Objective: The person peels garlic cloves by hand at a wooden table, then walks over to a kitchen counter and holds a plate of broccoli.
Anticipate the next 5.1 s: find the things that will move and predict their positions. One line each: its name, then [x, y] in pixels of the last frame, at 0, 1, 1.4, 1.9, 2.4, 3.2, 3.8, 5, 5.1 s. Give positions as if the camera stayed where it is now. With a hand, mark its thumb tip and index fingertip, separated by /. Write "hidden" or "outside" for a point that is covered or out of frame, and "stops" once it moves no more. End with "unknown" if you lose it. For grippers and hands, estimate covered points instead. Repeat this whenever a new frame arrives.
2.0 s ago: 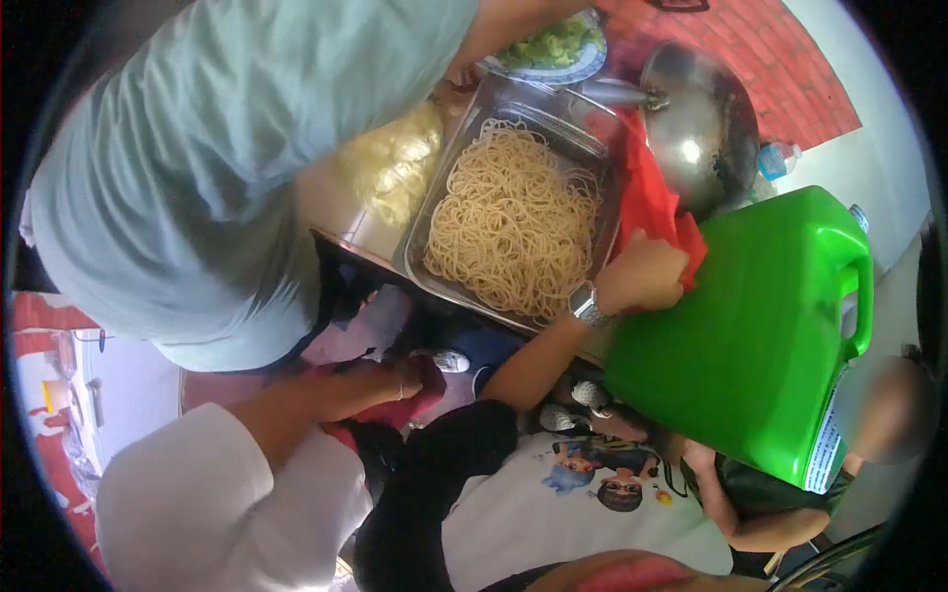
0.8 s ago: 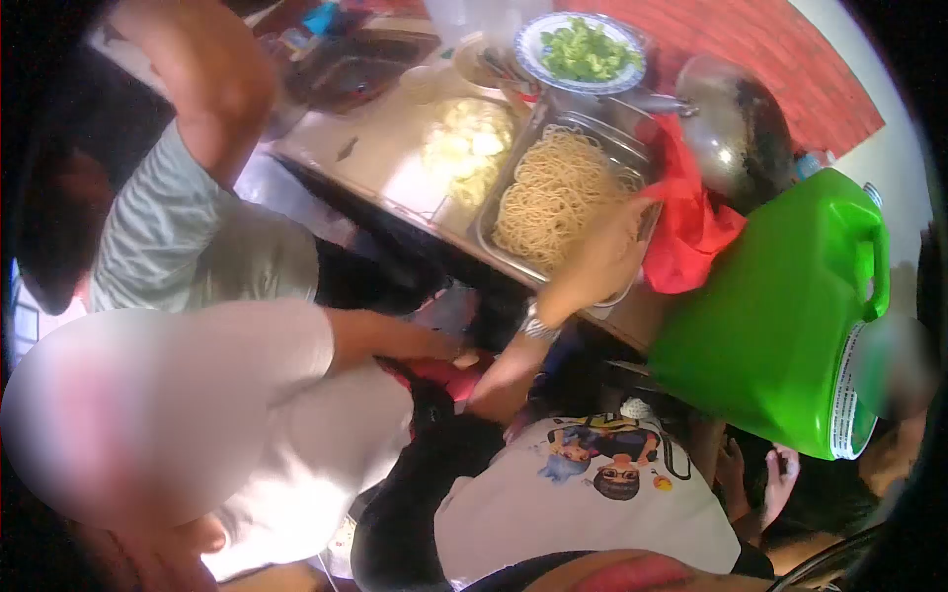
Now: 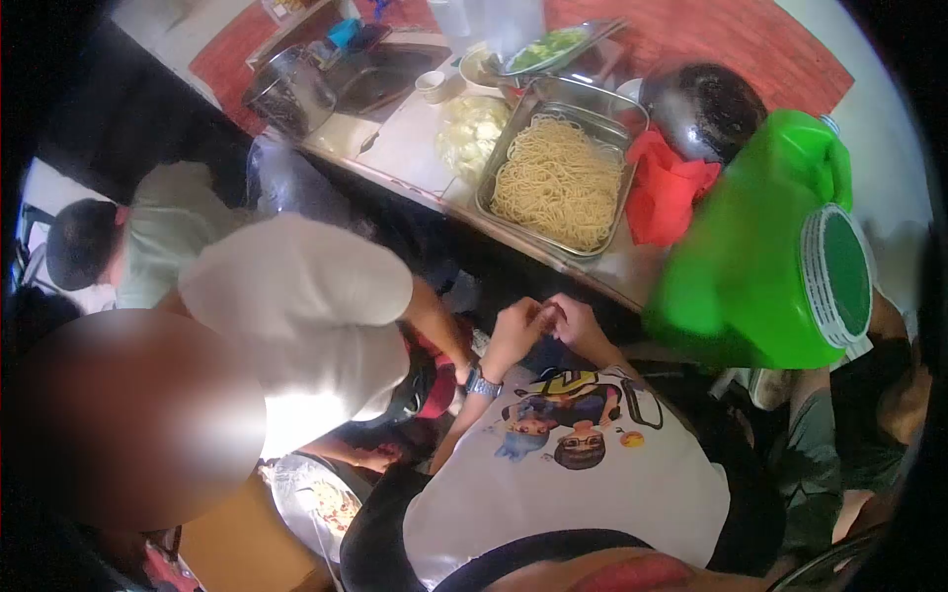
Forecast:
blue-rimmed plate of broccoli: [548, 50] [548, 50] [548, 50] [475, 73] [485, 83] [492, 87] [564, 160] [550, 161] [550, 158]
left hand: [552, 314]/[543, 313] [409, 85]/[398, 96] [415, 60]/[413, 60] [470, 53]/[473, 56] [479, 54]/[485, 61] [458, 48]/[467, 50] [485, 63]/[486, 66] stops
right hand: [549, 309]/[547, 310] [637, 134]/[629, 136] [562, 37]/[555, 35] [522, 69]/[516, 69] [515, 81]/[526, 97] [508, 67]/[514, 87] [560, 119]/[574, 132] [587, 125]/[585, 134] [585, 123]/[581, 132]

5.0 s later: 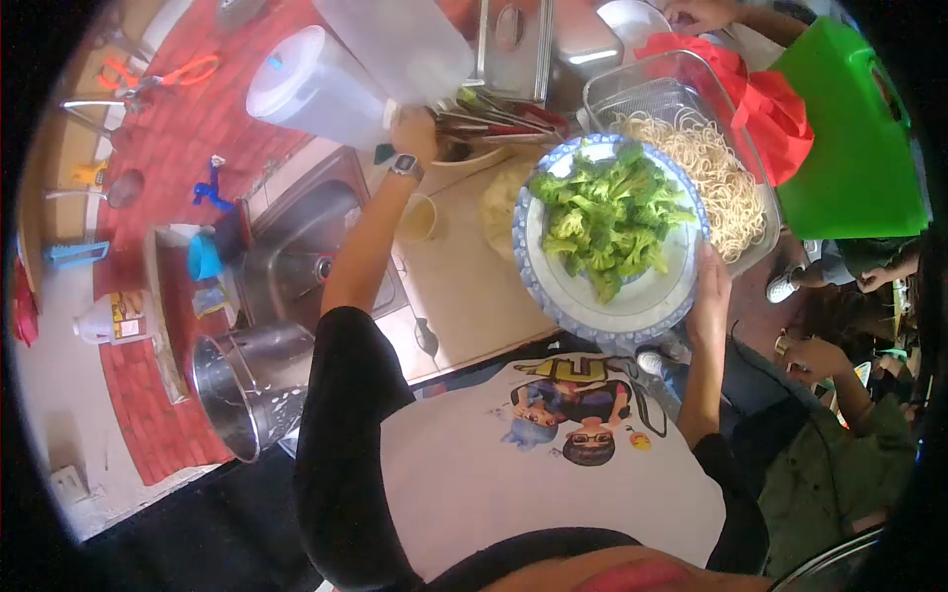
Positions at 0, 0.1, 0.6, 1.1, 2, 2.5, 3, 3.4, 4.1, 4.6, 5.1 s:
blue-rimmed plate of broccoli: [610, 240] [611, 239] [607, 232] [606, 229] [630, 236] [622, 237] [621, 237] [620, 234] [618, 241] stops
left hand: [421, 131]/[422, 116] [423, 131]/[422, 115] [437, 135]/[425, 109] [526, 136]/[522, 122] [611, 214]/[613, 199] [398, 128]/[409, 119] [410, 132]/[412, 124] [422, 132]/[415, 130] [433, 116]/[427, 119] [444, 122]/[436, 120] [431, 109]/[424, 105]

